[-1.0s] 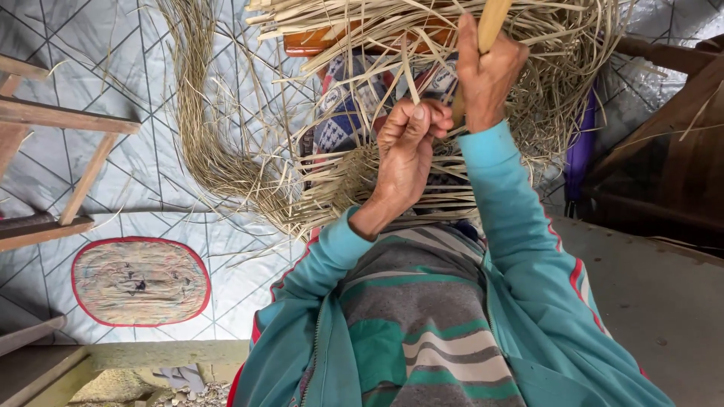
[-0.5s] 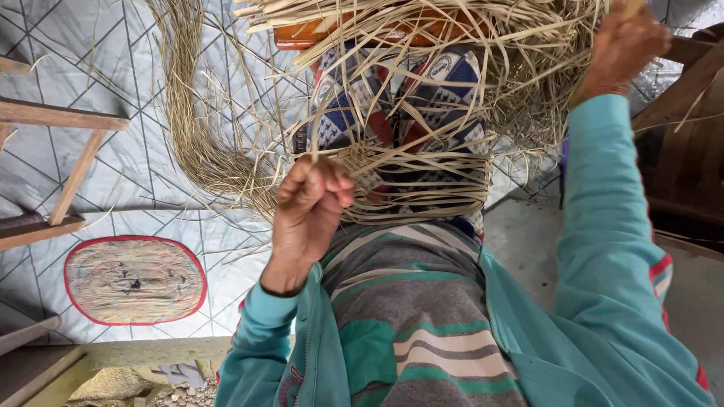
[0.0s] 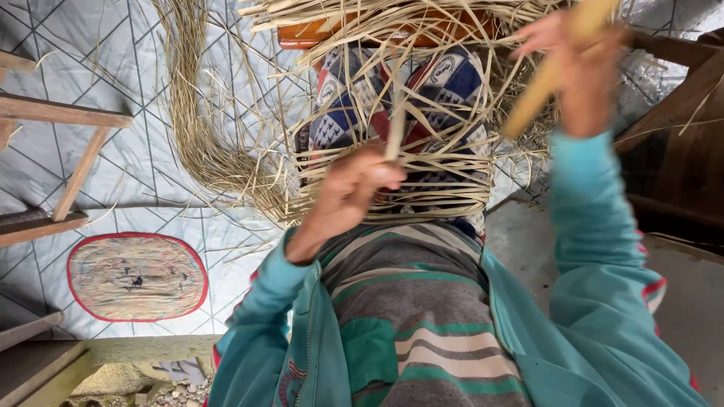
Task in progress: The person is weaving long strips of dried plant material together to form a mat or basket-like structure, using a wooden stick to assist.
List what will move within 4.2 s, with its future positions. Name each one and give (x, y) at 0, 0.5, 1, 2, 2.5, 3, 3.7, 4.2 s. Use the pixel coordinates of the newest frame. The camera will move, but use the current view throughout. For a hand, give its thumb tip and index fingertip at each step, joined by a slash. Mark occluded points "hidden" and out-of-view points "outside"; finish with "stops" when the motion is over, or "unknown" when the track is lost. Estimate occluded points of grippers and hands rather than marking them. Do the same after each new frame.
flat wooden stick: (561, 57) (418, 107) (504, 49) hidden hidden (668, 102) (546, 113) (618, 65)
single dried plant strip: (394, 141) (437, 152) (367, 162) (407, 214) (422, 227) (346, 150) (417, 128) (262, 143)
left hand: (383, 178)/(386, 164) (425, 162)/(436, 175) (365, 179)/(374, 189) (365, 217)/(383, 234) (389, 231)/(403, 254) (357, 168)/(368, 165) (419, 153)/(433, 157) (269, 162)/(272, 161)
right hand: (554, 33)/(550, 30) (400, 130)/(412, 142) (483, 48)/(484, 58) unknown

